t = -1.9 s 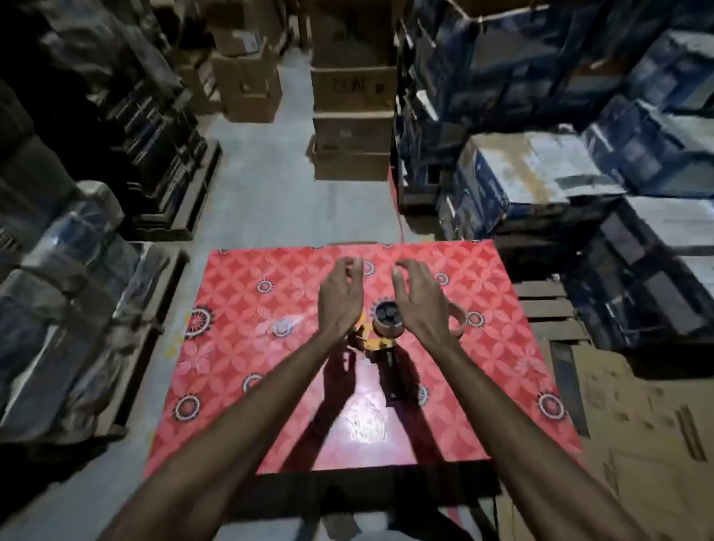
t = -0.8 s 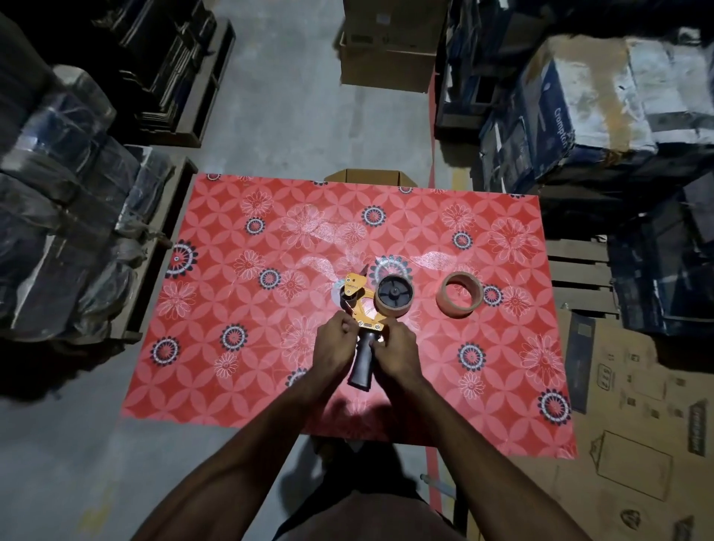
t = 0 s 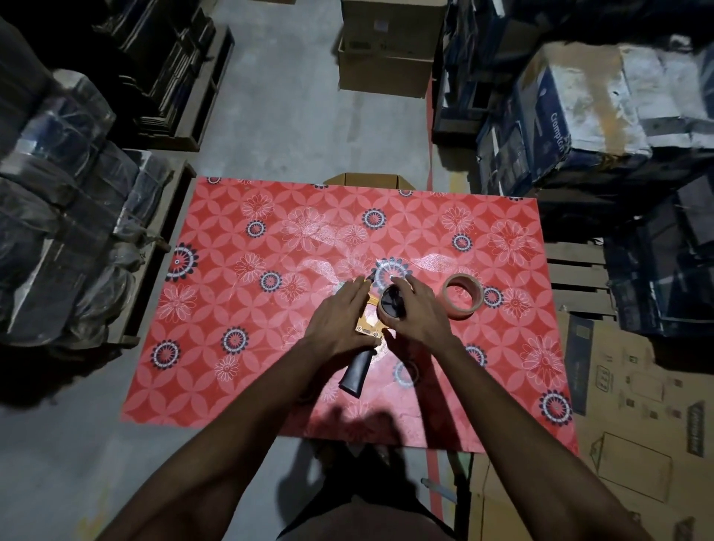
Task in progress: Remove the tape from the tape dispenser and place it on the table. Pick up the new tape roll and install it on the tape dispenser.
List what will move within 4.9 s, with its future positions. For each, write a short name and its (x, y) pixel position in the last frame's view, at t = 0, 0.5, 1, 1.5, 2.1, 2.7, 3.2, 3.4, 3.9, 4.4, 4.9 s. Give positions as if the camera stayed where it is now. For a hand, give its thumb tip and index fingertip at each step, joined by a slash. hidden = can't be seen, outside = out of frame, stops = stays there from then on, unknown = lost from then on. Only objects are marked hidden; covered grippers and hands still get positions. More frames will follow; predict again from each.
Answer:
thin, nearly empty brown tape roll: (396, 303) (394, 304) (393, 304) (398, 247) (501, 321) (502, 351) (499, 360) stops
left hand: (382, 340)/(365, 278) (381, 343)/(363, 273) (366, 325)/(372, 271) (371, 332)/(375, 282) (407, 341)/(398, 283) (425, 345)/(416, 326) (349, 340)/(357, 303) (334, 352)/(352, 299) (339, 346)/(344, 316) (384, 359)/(379, 331) (385, 349)/(384, 330)
right hand: (383, 315)/(395, 280) (394, 327)/(380, 289) (395, 327)/(380, 297) (386, 257)/(387, 220) (482, 317)/(500, 301) (468, 328)/(492, 309) (357, 350)/(370, 291) (357, 344)/(371, 295) (359, 341)/(371, 299) (439, 314)/(462, 281) (444, 307)/(478, 273)

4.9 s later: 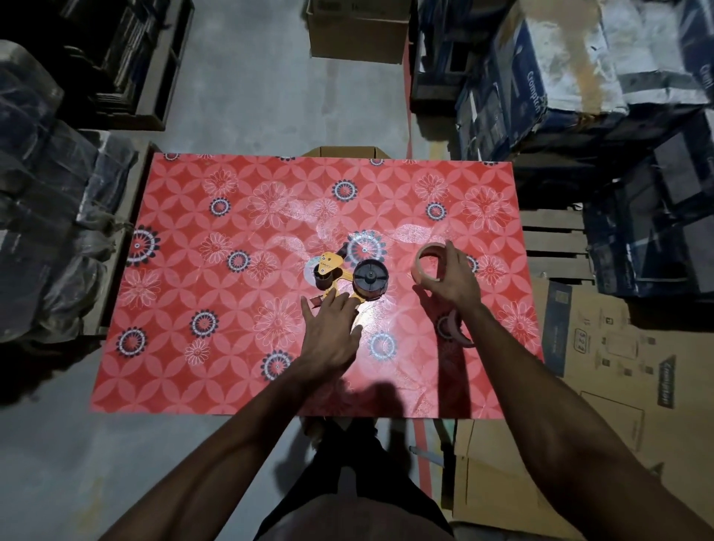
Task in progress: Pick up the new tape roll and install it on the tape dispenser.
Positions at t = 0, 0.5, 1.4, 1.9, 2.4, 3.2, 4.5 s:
full glossy tan tape roll: (432, 264) (396, 256) (367, 298) (363, 303) (358, 311) (352, 342) (358, 331)
left hand: (357, 323)/(355, 305) (395, 290)/(369, 224) (345, 274)/(348, 272) (328, 282)/(336, 286) (328, 284)/(332, 292) (325, 311)/(327, 318) (315, 310)/(320, 316)
right hand: (417, 278)/(450, 242) (398, 265)/(407, 238) (353, 323)/(367, 288) (356, 333)/(364, 295) (346, 320)/(366, 268) (342, 371)/(356, 297) (365, 361)/(358, 296)

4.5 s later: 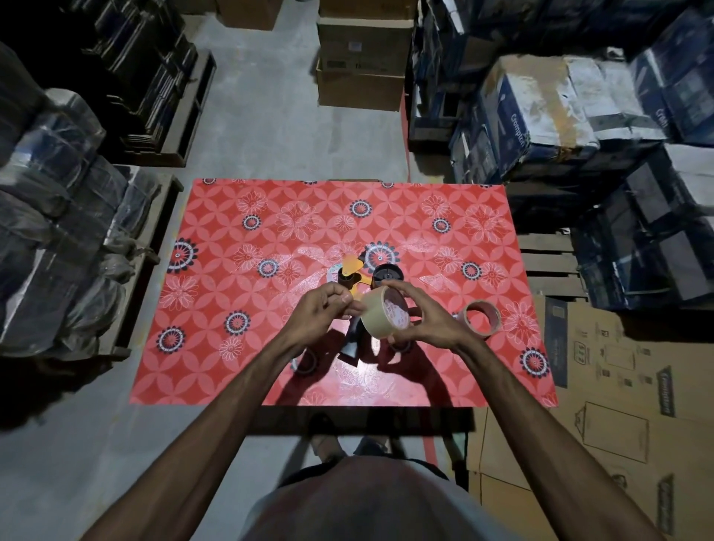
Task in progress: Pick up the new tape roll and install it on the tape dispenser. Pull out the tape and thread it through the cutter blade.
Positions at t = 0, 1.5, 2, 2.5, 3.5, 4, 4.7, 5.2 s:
full glossy tan tape roll: (385, 311) (387, 269) (386, 269) (386, 272) (382, 277) (379, 280) hidden hidden
left hand: (348, 294)/(351, 301) (355, 277)/(353, 281) (355, 276)/(353, 281) (352, 276)/(352, 280) (347, 284)/(349, 287) (356, 299)/(353, 282) (346, 309)/(341, 299) (368, 316)/(352, 334)
right hand: (392, 339)/(384, 283) (376, 279)/(393, 244) (378, 290)/(392, 249) (373, 300)/(376, 252) (372, 307)/(372, 256) (369, 290)/(367, 275) (363, 285)/(364, 291) (362, 283)/(363, 289)

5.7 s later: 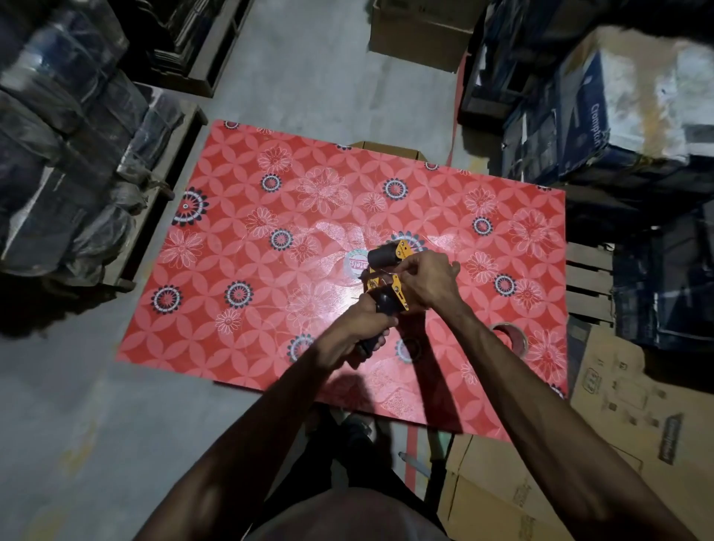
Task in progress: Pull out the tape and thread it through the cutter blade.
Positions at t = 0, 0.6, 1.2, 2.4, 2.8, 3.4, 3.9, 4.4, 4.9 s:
yellow and black tape dispenser: (388, 290) (393, 292) (385, 294) (398, 321) (397, 329) (392, 332) (382, 316) (389, 295) (386, 301)
full glossy tan tape roll: hidden hidden hidden hidden hidden hidden (404, 304) (418, 268) (415, 268)
left hand: (389, 325)/(383, 321) (393, 312)/(374, 305) (376, 318)/(366, 304) (388, 351)/(379, 321) (383, 365)/(381, 320) (383, 363)/(392, 320) (387, 333)/(368, 287) (379, 312)/(364, 274) (366, 309)/(361, 301)
right hand: (403, 272)/(396, 271) (409, 290)/(405, 287) (416, 284)/(416, 276) (438, 263)/(437, 279) (430, 297)/(434, 300) (426, 290)/(425, 293) (417, 309)/(412, 316) (386, 297)/(416, 285) (379, 308)/(421, 286)

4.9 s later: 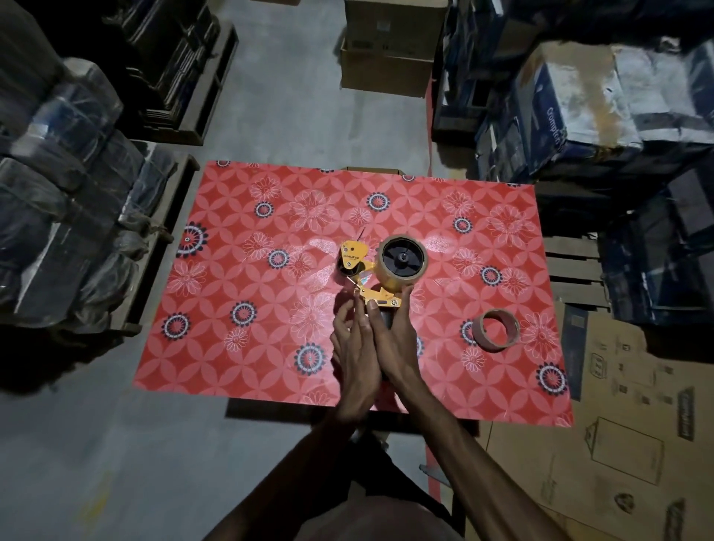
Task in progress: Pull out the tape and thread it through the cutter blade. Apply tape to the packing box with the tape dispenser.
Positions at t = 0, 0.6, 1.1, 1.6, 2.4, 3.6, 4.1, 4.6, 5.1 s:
yellow and black tape dispenser: (378, 294) (383, 294) (366, 291) (374, 305) (379, 312) (383, 312) (412, 340) (390, 319) (373, 313)
full glossy tan tape roll: (400, 262) (395, 252) (353, 266) (372, 272) (379, 283) (372, 290) (400, 320) (376, 296) (359, 292)
left hand: (361, 305)/(357, 300) (333, 294)/(345, 296) (334, 320)/(341, 315) (342, 314)/(336, 294) (352, 327)/(348, 290) (350, 320)/(348, 285) (349, 321)/(350, 285) (350, 325)/(350, 284) (350, 328)/(350, 288)
right hand: (372, 300)/(409, 279) (387, 304)/(393, 288) (383, 307)/(370, 297) (382, 323)/(379, 309) (391, 332)/(387, 310) (408, 346)/(383, 314) (456, 386)/(413, 340) (432, 333)/(386, 313) (385, 309)/(382, 308)

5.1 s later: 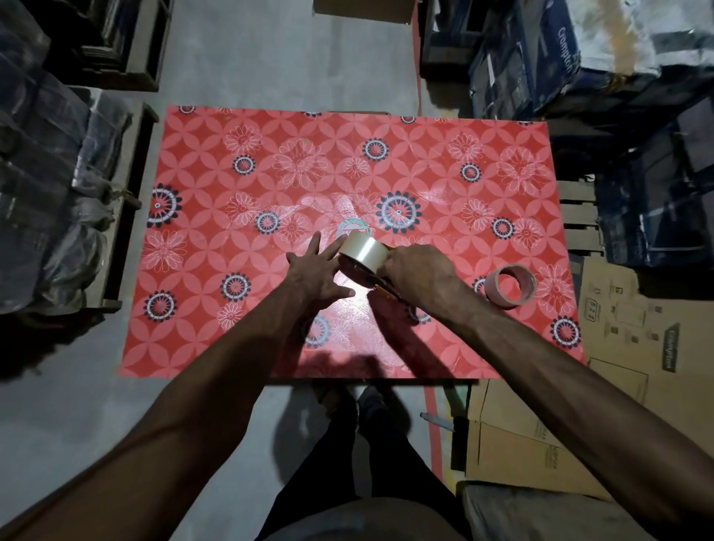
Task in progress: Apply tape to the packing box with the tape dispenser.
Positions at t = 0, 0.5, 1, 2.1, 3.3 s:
yellow and black tape dispenser: (383, 279) (411, 285) (452, 242) (444, 237) (444, 237)
full glossy tan tape roll: (364, 255) (402, 257) (455, 213) (461, 208) (461, 208)
left hand: (355, 295)/(351, 251) (356, 292)/(351, 245) (356, 296)/(353, 246) (355, 295)/(360, 252) (338, 324)/(317, 298)
right hand: (398, 274)/(394, 272) (426, 274)/(423, 278) (452, 267)/(465, 238) (349, 284)/(357, 248) (385, 333)/(408, 309)

